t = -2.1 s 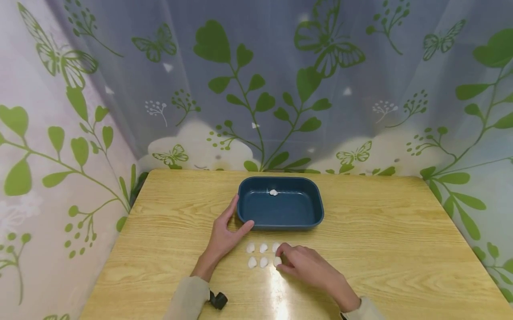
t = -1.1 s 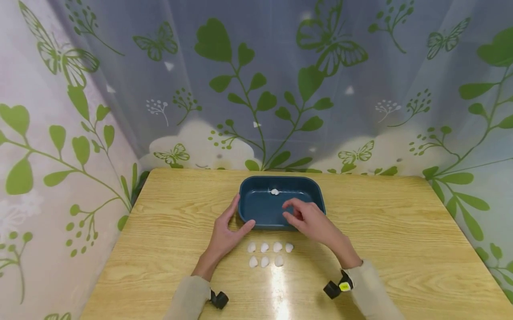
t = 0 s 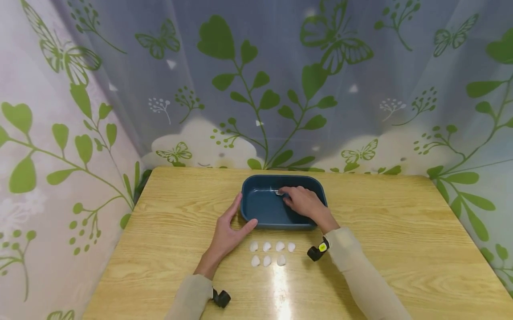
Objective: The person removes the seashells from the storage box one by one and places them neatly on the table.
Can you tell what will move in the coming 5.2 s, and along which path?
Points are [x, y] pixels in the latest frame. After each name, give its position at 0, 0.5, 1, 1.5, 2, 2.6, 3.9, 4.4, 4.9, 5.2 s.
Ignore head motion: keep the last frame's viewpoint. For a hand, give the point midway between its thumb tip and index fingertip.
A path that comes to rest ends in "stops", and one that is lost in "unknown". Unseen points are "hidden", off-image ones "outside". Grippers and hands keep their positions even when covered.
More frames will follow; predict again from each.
small white seashell: [280, 192] [284, 194] [289, 196] [290, 200] [291, 207] [291, 208] [291, 211] [291, 210] [294, 212] [298, 218]
small white seashell with brown inside: [278, 193] [283, 205] stops
right hand: [280, 195] [282, 204] [287, 195] [288, 201] [293, 205] [290, 206] [291, 208] [290, 207] [293, 210] [297, 215]

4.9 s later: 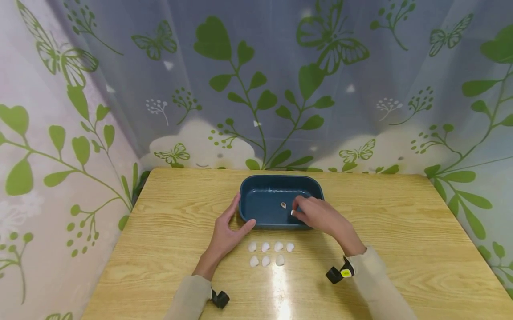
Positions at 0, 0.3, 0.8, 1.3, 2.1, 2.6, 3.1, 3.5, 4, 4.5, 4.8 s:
small white seashell: [293, 212] [296, 218] [299, 234] [299, 247] stops
right hand: [292, 210] [295, 215] [299, 231] [299, 243] [297, 243] [297, 239] [294, 225] [294, 211] [289, 208] [285, 205] [281, 205]

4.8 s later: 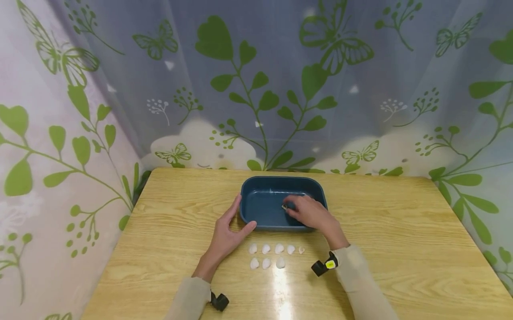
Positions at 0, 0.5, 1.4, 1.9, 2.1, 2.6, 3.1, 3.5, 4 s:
small white seashell with brown inside: [285, 208] [285, 213] [287, 212] [288, 212] [289, 212] [289, 212] [288, 210] [290, 209] [298, 221]
right hand: [283, 206] [283, 211] [286, 210] [288, 209] [288, 209] [288, 209] [287, 208] [289, 208] [297, 220]

